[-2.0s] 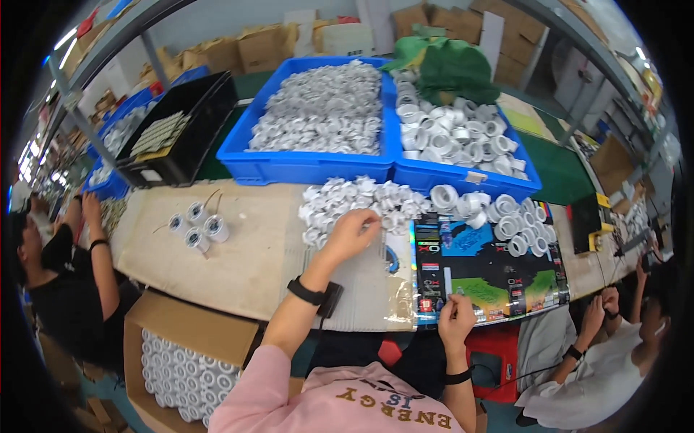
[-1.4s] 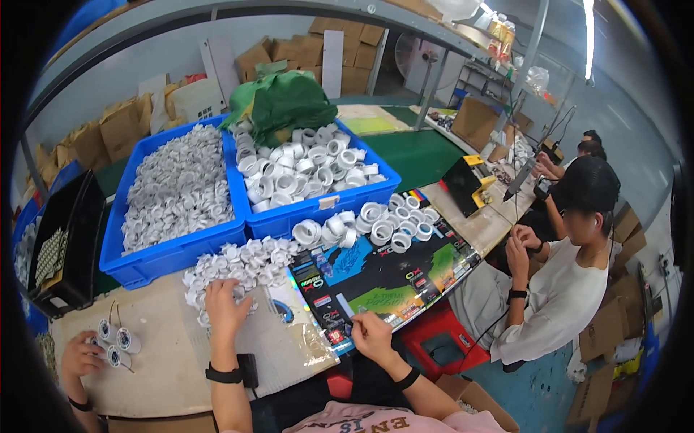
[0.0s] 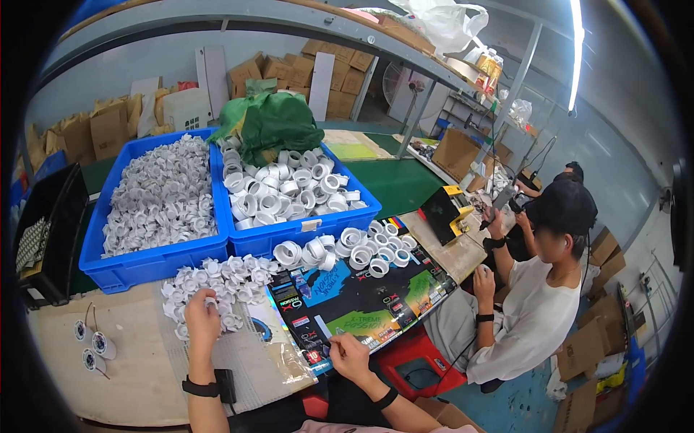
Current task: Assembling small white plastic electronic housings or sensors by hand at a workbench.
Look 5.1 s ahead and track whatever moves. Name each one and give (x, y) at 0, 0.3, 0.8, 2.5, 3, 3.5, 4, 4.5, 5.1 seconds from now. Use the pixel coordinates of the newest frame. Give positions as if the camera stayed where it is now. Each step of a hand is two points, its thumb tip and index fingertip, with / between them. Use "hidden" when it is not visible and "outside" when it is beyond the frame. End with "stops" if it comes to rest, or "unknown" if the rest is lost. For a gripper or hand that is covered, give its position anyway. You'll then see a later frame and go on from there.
white motor housing with red wire: hidden hidden hidden hidden hidden (389, 282) (389, 282) (369, 287) (293, 396)
white plastic impeller: hidden hidden hidden hidden hidden hidden hidden (213, 298) (326, 376)
left hand: (209, 307)/(212, 296) (210, 302)/(207, 289) (211, 298)/(208, 288) (212, 301)/(210, 286) (212, 300)/(211, 287) (213, 301)/(211, 291) (217, 298)/(205, 304) (213, 300)/(216, 290) (298, 365)/(332, 372)

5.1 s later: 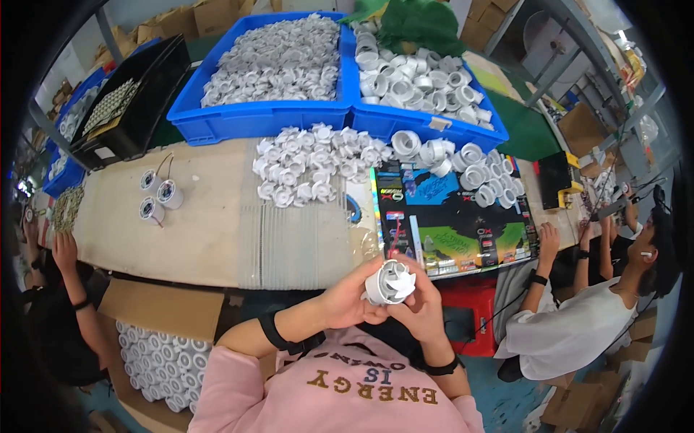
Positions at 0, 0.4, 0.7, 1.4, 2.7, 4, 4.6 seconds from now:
white motor housing with red wire: (383, 285) (372, 321) (383, 341) (378, 298) (402, 293) (376, 324) (325, 330)
white plastic impeller: (400, 281) (375, 326) (380, 348) (477, 377) hidden hidden hidden
white plastic impeller: hidden hidden hidden hidden (393, 305) (366, 329) (331, 310)
left hand: (378, 259)/(408, 279) (376, 341)/(375, 319) (374, 373)/(382, 335) (334, 291)/(348, 288) (375, 287)/(375, 279) (360, 315)/(371, 295) (319, 287)/(340, 299)
right hand: (385, 305)/(403, 257) (370, 342)/(374, 318) (369, 371)/(365, 332) (473, 376)/(477, 376) (387, 315)/(402, 287) (369, 330)/(368, 280) (410, 144)/(417, 139)

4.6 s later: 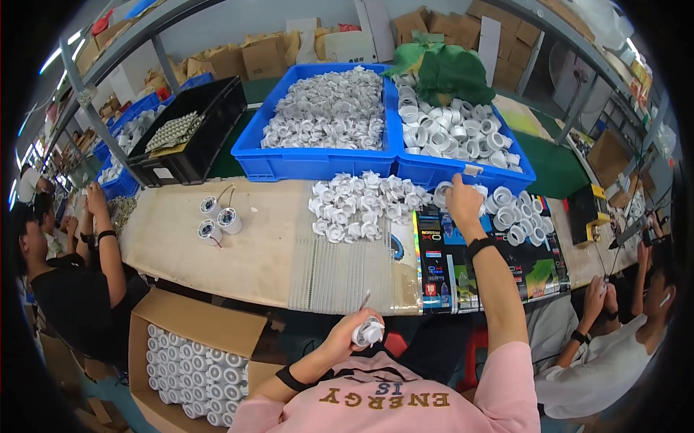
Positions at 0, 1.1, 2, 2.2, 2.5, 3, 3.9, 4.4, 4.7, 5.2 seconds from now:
white motor housing with red wire: (368, 332) (389, 325) (392, 343) (391, 342) (389, 339) (391, 337) (394, 347) (394, 351) (391, 342) (396, 348)
white plastic impeller: (371, 331) hidden hidden (400, 343) (403, 340) (401, 339) hidden hidden hidden hidden
white plastic ring cover: hidden (403, 329) (406, 344) (413, 347) (418, 344) (413, 343) (409, 348) (407, 352) (404, 342) (408, 348)
left hand: (362, 310)/(380, 322) (388, 310)/(398, 312) (392, 334)/(403, 322) (388, 332)/(402, 324) (384, 321)/(402, 324) (386, 324)/(400, 321) (394, 338)/(402, 327) (396, 345)/(402, 329) (394, 338)/(399, 321) (404, 352)/(412, 324)
right hand: (450, 188)/(456, 184) (402, 350)/(413, 311) (398, 368)/(415, 327) (404, 370)/(418, 328) (410, 365)/(422, 325) (406, 364)/(421, 325) (400, 371)/(415, 331) (397, 375)/(410, 338) (392, 367)/(407, 330) (418, 324)/(400, 335)

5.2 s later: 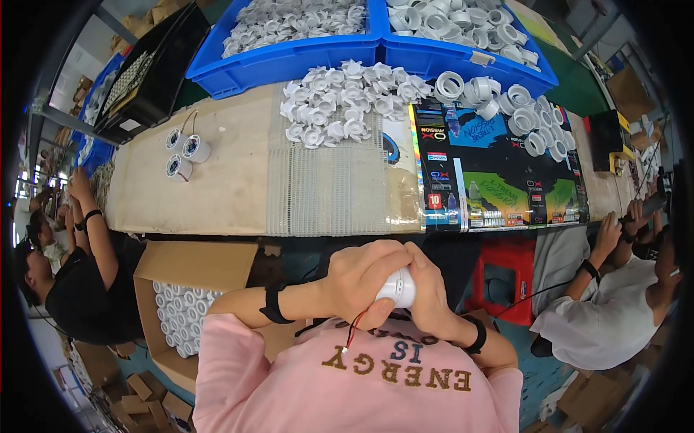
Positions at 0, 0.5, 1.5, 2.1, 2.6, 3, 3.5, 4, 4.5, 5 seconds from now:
white motor housing with red wire: (390, 287) (367, 225) (380, 257) (358, 227) (355, 234) (380, 239) (382, 252) (359, 259) (373, 260) (380, 255)
white plastic ring cover: (406, 288) (388, 224) (394, 249) (375, 217) (370, 223) (401, 235) (404, 246) (419, 235) (414, 243) (439, 234)
left hand: (399, 296)/(409, 257) (356, 195)/(384, 203) (358, 216)/(392, 233) (348, 185)/(363, 197) (336, 184)/(357, 200) (385, 237)/(392, 211) (390, 254)/(397, 230) (367, 232)/(385, 243) (398, 260)/(402, 254) (404, 267)/(402, 251)
right hand: (418, 254)/(397, 265) (431, 217)/(405, 229) (374, 276)/(403, 230) (367, 255)/(397, 211) (374, 253)/(391, 224) (403, 247)/(409, 241) (413, 257)/(409, 254) (441, 234)/(430, 242) (413, 259)/(426, 221) (430, 251)/(453, 216)

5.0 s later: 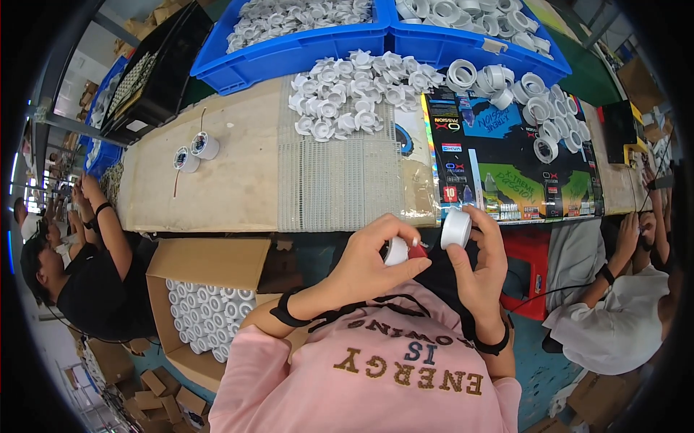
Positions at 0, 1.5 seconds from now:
white plastic ring cover: (455, 229) (426, 260)
left hand: (419, 264)/(417, 247) (399, 243)/(416, 231)
right hand: (446, 247)/(469, 211) (417, 285)/(439, 237)

